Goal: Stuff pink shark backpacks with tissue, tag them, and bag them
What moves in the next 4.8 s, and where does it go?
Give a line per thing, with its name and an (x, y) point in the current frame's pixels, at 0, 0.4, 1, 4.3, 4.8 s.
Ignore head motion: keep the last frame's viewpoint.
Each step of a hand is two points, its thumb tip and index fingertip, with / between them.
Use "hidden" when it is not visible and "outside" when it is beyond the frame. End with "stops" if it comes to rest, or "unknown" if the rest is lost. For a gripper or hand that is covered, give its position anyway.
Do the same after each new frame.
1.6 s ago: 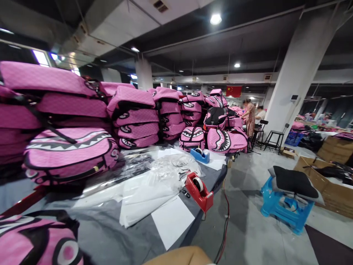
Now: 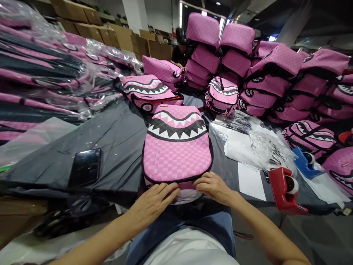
white tissue strip: (186, 197) (187, 199) (182, 204) hidden hidden
left hand: (166, 197)/(178, 191) (169, 197)/(174, 204) (167, 211)/(174, 214) unknown
right hand: (196, 190)/(196, 191) (197, 197)/(198, 191) (198, 198)/(197, 201) (292, 199)/(286, 198) (299, 200)/(301, 208)

